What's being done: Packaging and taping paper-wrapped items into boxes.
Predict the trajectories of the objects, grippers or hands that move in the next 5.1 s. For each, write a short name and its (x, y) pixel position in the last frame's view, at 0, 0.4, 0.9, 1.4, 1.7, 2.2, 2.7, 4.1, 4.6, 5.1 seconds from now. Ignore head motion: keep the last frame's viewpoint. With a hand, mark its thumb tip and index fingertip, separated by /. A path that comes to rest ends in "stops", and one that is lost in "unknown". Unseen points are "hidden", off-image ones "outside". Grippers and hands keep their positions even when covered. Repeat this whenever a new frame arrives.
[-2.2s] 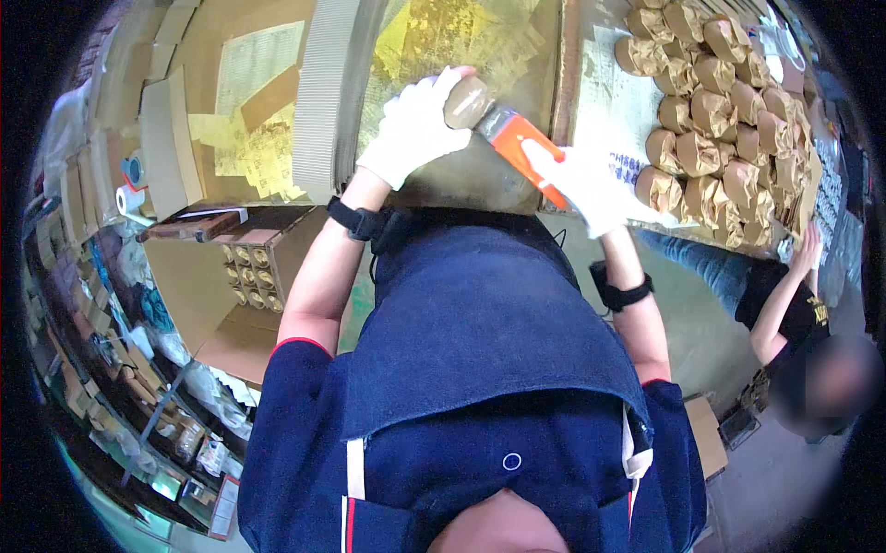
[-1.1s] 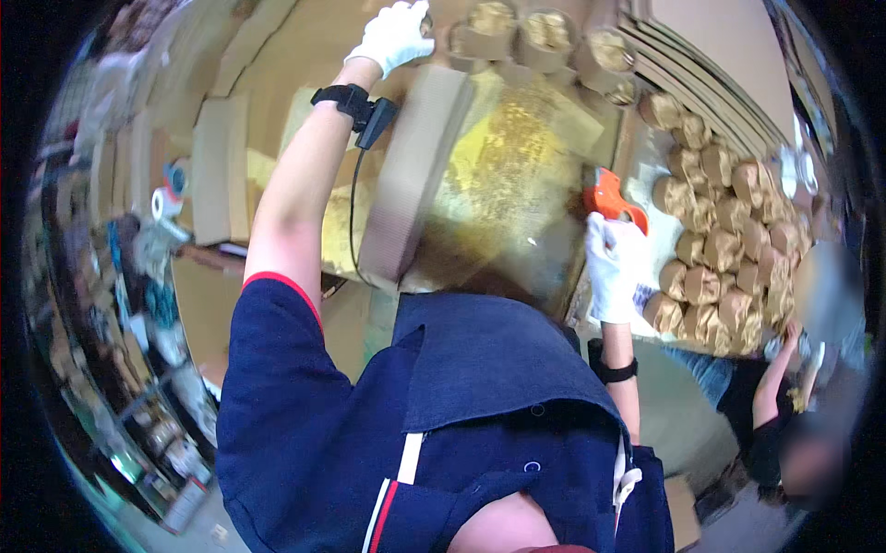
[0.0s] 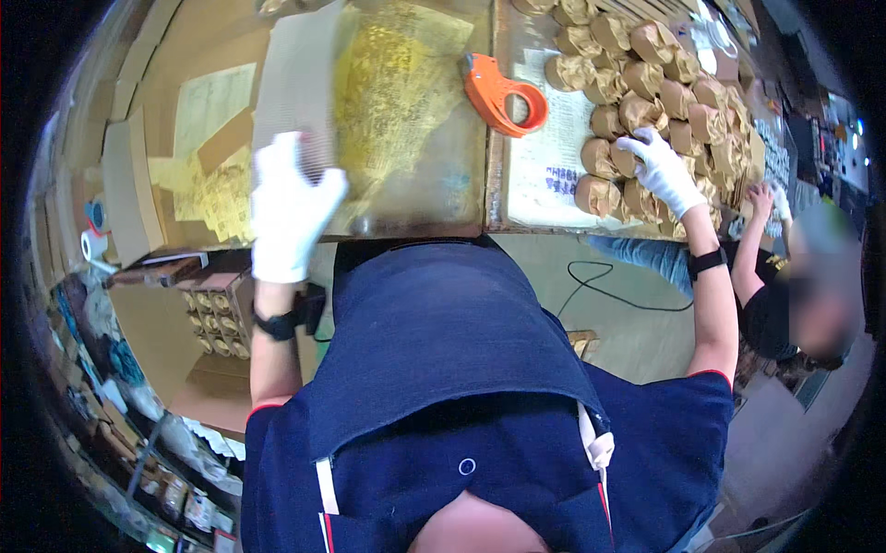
orange tape dispenser: (504, 98) (504, 98) (504, 98) (504, 98) (504, 98) (504, 98) (493, 91) (472, 95) stops
brown paper-wrapped item: (633, 153) (629, 154) (441, 154) (378, 129) (370, 139) (397, 154) (415, 155) (298, 152) (221, 30) (240, 12)
corrugated cardboard strip: (298, 97) (377, 151) (388, 147) (372, 118) (362, 130) (400, 156) (423, 155) (309, 152) (265, 68) (242, 19)
left hand: (328, 170)/(299, 135) (366, 233)/(382, 219) (382, 222)/(393, 210) (373, 127)/(352, 103) (371, 135)/(361, 114) (410, 169)/(383, 115) (426, 182)/(409, 121) (309, 166)/(290, 113) (225, 21)/(211, 23) (291, 200)/(252, 158)
right hand: (639, 162)/(622, 140) (639, 165)/(621, 135) (451, 158)/(453, 123) (396, 72)/(389, 93) (363, 111)/(378, 114) (425, 149)/(399, 132) (482, 118)/(511, 111) (525, 71)/(537, 67) (555, 77)/(540, 55) (549, 83)/(554, 66)

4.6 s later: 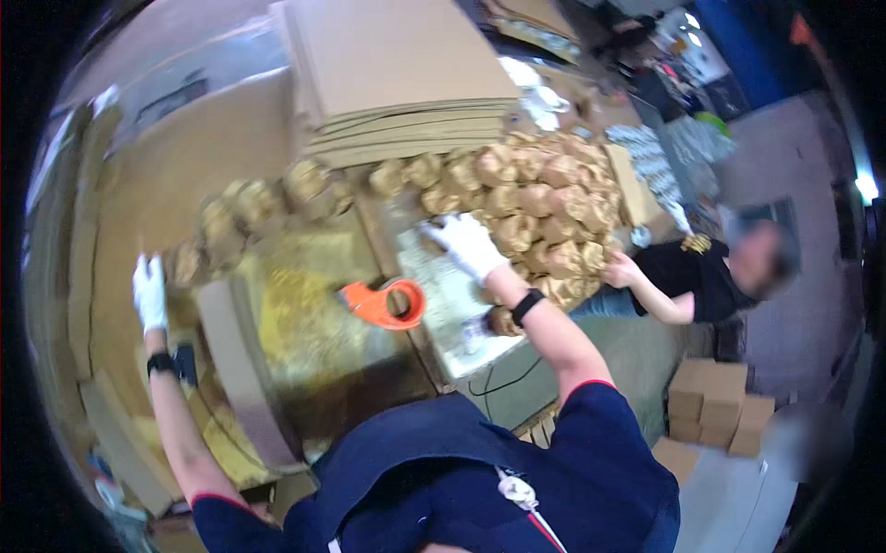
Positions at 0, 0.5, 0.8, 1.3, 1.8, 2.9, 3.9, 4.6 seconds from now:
orange tape dispenser: (383, 301) (383, 301) (383, 301) (383, 301) (383, 301) (384, 294) (408, 329) (338, 322)
brown paper-wrapped item: (156, 270) (169, 256) hidden hidden hidden hidden hidden hidden
corrugated cardboard strip: (218, 323) (173, 263) hidden hidden hidden hidden hidden hidden
brown paper-wrapped item: (438, 235) (442, 237) (444, 249) (332, 385) (317, 350) (344, 353) (338, 360) (339, 361)
corrugated cardboard strip: hidden (240, 339) (240, 364) (313, 355) (312, 349) (347, 355) (342, 362) (338, 365)
left hand: (156, 257)/(142, 256) (281, 419)/(234, 392) (276, 415)/(242, 391) (365, 429)/(370, 410) (307, 340)/(289, 329) (369, 359)/(328, 326) (363, 366)/(330, 325) (364, 358)/(324, 329)
right hand: (445, 238)/(426, 223) (442, 244)/(441, 226) (435, 261)/(437, 240) (332, 374)/(325, 350) (306, 317)/(317, 302) (380, 311)/(408, 296) (371, 307)/(363, 298) (357, 287)/(348, 310)

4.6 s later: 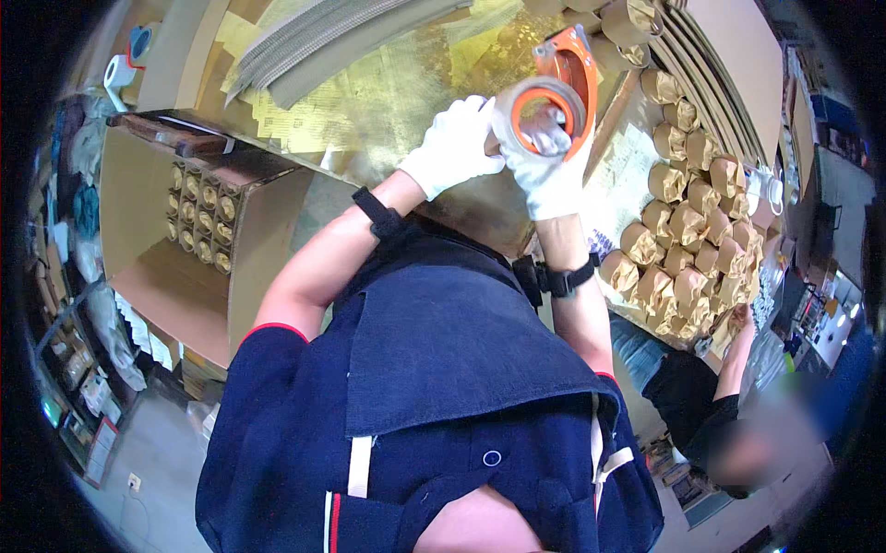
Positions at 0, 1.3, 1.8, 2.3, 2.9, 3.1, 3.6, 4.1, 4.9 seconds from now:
orange tape dispenser: (556, 100) (521, 80) (534, 86) stops
brown paper-wrapped item: (496, 131) (476, 137) stops
corrugated cardboard strip: (496, 131) (476, 136) stops
left hand: (502, 157)/(500, 100) (495, 42)/(486, 32) (484, 56)/(502, 61) (492, 57)/(518, 65) (488, 52)/(513, 59) (464, 41)/(490, 43) (505, 53)/(488, 50) stops
right hand: (585, 101)/(563, 105) (563, 76)/(545, 93) (562, 80)/(547, 97) (565, 82)/(544, 101) (554, 70)/(527, 82) (563, 78)/(540, 88) (562, 72)/(538, 85) (564, 75)/(541, 93) (564, 75)/(542, 94)

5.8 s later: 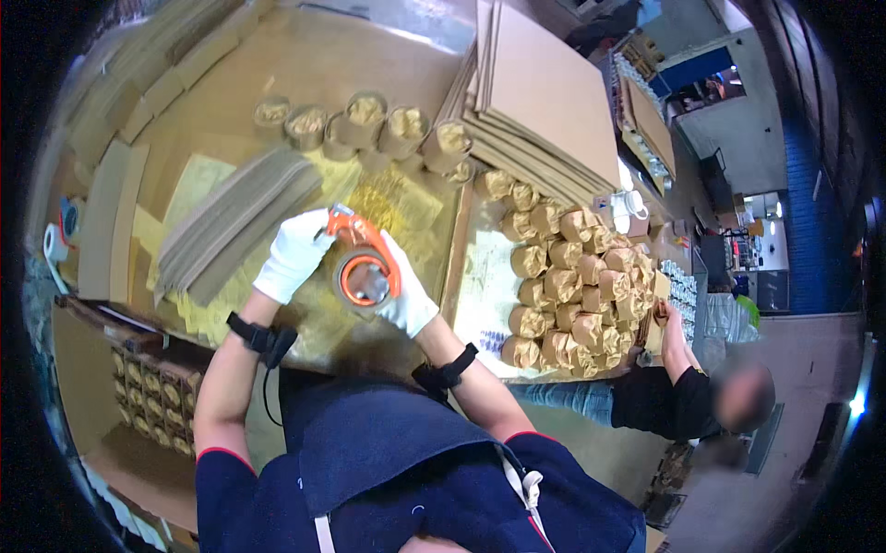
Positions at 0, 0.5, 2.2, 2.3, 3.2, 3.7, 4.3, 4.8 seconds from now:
orange tape dispenser: (363, 260) (346, 252) (398, 255) (413, 302) (412, 311) (418, 314) (424, 332) (471, 274)
brown paper-wrapped item: hidden hidden (365, 280) (362, 289) (363, 290) (368, 274) (362, 318) (326, 200)
corrugated cardboard strip: hidden hidden (365, 279) (362, 288) (363, 288) (367, 273) (361, 322) (328, 201)
left hand: (332, 231)/(335, 216) (308, 222)/(316, 218) (374, 305)/(354, 261) (377, 307)/(356, 263) (374, 314)/(376, 259) (360, 295)/(364, 249) (355, 351)/(350, 318) (334, 219)/(322, 169)
right hand: (385, 234)/(365, 239) (364, 222)/(342, 231) (420, 233)/(398, 242) (426, 286)/(417, 297) (423, 300)/(436, 328) (432, 306)/(428, 320) (436, 323)/(449, 346) (456, 287)/(476, 293)

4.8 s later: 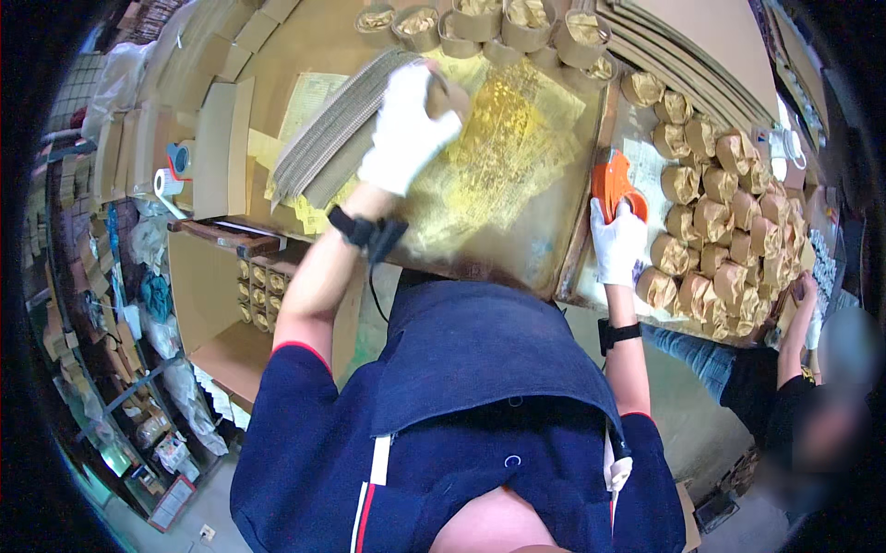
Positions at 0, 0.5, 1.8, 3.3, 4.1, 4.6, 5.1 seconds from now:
brown paper-wrapped item: (443, 97) (420, 8) stops
corrugated cardboard strip: (447, 98) (422, 22) stops
brown paper-wrapped item: hidden hidden hidden (727, 274) (729, 273) (497, 218) (491, 175)
corrugated cardboard strip: hidden hidden hidden (396, 153) (410, 133) (494, 194) (488, 159)
stack of corrugated cardboard strips: (336, 127) (336, 127) (379, 146) (414, 159) (405, 161) stops
left hand: (455, 116)/(435, 66) (372, 92)/(349, 31) (375, 151)/(367, 125) (381, 177)/(372, 156) (395, 198)/(388, 156) (477, 278)/(497, 266) (485, 178)/(463, 154)
right hand: (596, 202)/(617, 211) (597, 198)/(619, 212) (604, 187)/(605, 198) (718, 260)/(724, 277) (735, 284)/(732, 264) (507, 220)/(505, 206) (501, 156)/(504, 157)

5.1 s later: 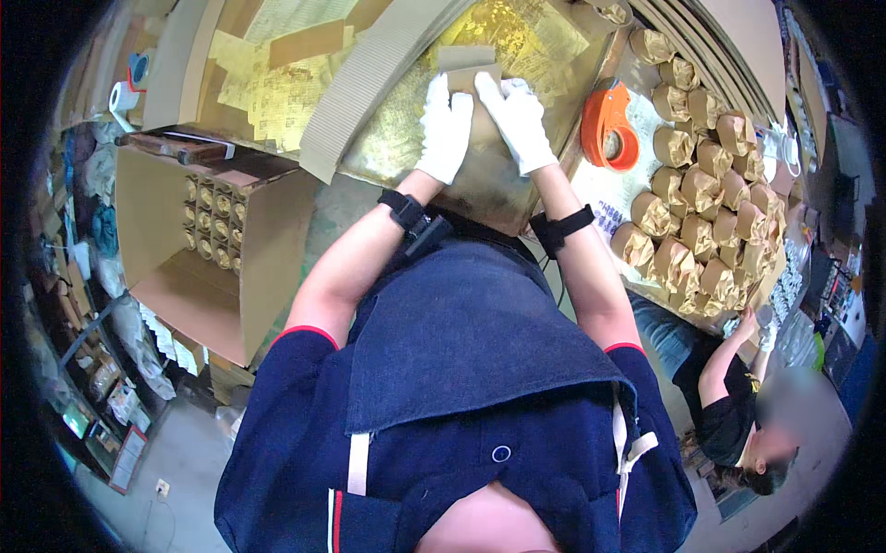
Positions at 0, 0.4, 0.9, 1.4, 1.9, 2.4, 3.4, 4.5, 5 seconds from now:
orange tape dispenser: (608, 129) (608, 129) (608, 129) (599, 110) (509, 149) (532, 190) (596, 127) (612, 109) (612, 109)
brown paper-wrapped item: (471, 97) (483, 111) (505, 147) (507, 145) (469, 119) (483, 148) outside outside hidden
corrugated cardboard strip: (469, 80) (482, 111) (501, 145) (503, 143) (467, 119) (482, 142) outside outside hidden
brown paper-wrapped item: (651, 44) (651, 44) (651, 44) (651, 44) (651, 44) (651, 44) (651, 44) (644, 49) (513, 107)
corrugated cardboard strip: hidden hidden hidden hidden hidden hidden hidden (400, 54) (469, 116)
left hand: (463, 98)/(442, 72) (487, 114)/(479, 87) (471, 146)/(471, 93) (477, 159)/(478, 101) (467, 156)/(478, 98) (474, 171)/(474, 152) outside (402, 146)/(379, 96) (427, 196)/(453, 186)
right hand: (485, 78)/(487, 82) (483, 79)/(489, 101) (509, 128)/(513, 146) (571, 119)/(573, 131) (525, 158)/(514, 176) (535, 171)/(539, 196) (570, 132)/(590, 151) (630, 42)/(658, 44) (526, 101)/(527, 82)

